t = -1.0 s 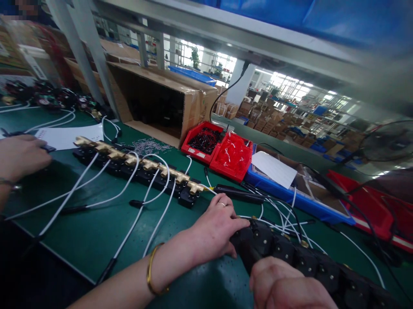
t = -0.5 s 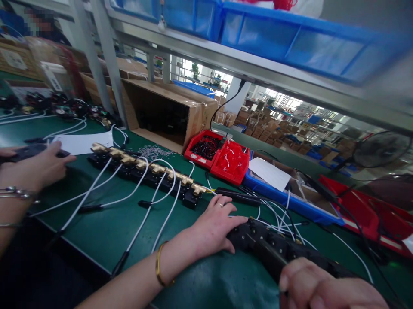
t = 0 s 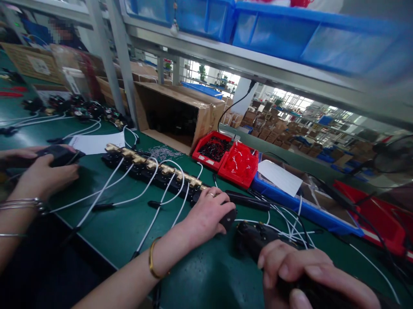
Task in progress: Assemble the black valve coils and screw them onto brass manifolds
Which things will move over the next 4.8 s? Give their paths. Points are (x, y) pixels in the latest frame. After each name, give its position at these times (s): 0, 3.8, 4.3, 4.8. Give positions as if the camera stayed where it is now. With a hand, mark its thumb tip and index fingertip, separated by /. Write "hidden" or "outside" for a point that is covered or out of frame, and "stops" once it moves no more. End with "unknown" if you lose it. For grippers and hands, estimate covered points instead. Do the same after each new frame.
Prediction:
black electric screwdriver with red tip: (303, 283) hidden (234, 230) outside
left hand: (223, 235)/(236, 211) (226, 225)/(231, 210) stops

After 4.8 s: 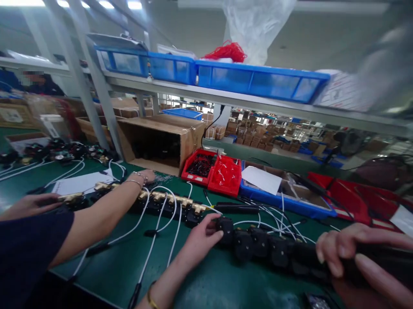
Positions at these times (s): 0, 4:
black electric screwdriver with red tip: (361, 262) (336, 228)
right hand: (359, 252)/(366, 237) (354, 239)/(346, 240)

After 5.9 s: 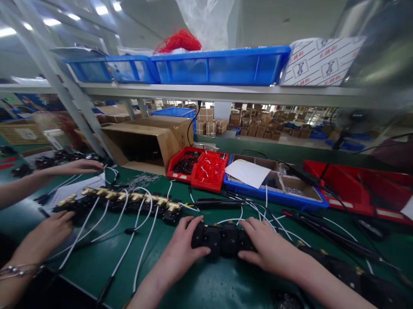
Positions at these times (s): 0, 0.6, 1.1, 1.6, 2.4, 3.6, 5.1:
row of black valve coils: (271, 251) (264, 252) (266, 259) (267, 265) (247, 244) (232, 235) (250, 243)
left hand: (204, 250)/(203, 219) (200, 253)/(205, 230) (196, 267)/(202, 247) (194, 274)/(202, 256) (189, 248)/(187, 226) (186, 237)/(190, 230) (200, 242)/(210, 221)
right hand: (242, 256)/(237, 230) (232, 256)/(224, 236) (229, 260)/(225, 247) (233, 265)/(225, 256) (226, 248)/(221, 229) unknown

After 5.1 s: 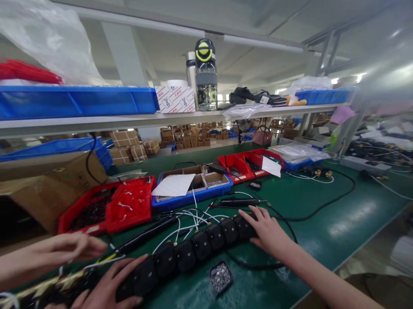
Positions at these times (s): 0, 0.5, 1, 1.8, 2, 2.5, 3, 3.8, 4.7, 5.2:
row of black valve coils: (192, 249) (206, 238) (238, 220) (276, 202) (278, 200) (283, 196) (289, 197) (293, 189) stops
black electric screwdriver with yellow cord end: (145, 235) (145, 235) (145, 235) (145, 235) (145, 235) (145, 235) (145, 235) (247, 226) (280, 208) hidden
left hand: (131, 294)/(142, 260) (163, 271)/(174, 239) (208, 241)/(209, 219) (258, 222)/(254, 202) (261, 221)/(256, 200) (267, 221)/(253, 197) (245, 217)/(237, 200) (259, 220)/(249, 206) (284, 208)/(270, 202) unknown
right hand: (257, 237)/(239, 211) (263, 227)/(250, 210) (284, 212)/(274, 196) (316, 198)/(304, 184) (314, 194)/(303, 183) (309, 191)/(303, 180) (288, 208)/(277, 192) (260, 215)/(250, 202) unknown

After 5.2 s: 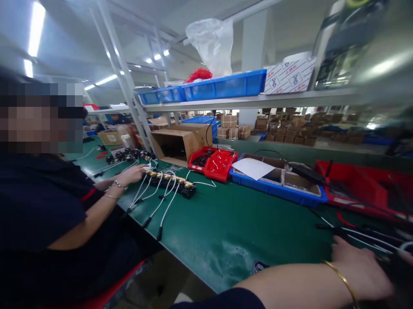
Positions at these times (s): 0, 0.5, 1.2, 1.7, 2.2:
row of black valve coils: (397, 262) (397, 262) (397, 262) (397, 262) outside
black electric screwdriver with yellow cord end: hidden hidden (375, 252) (396, 249) outside

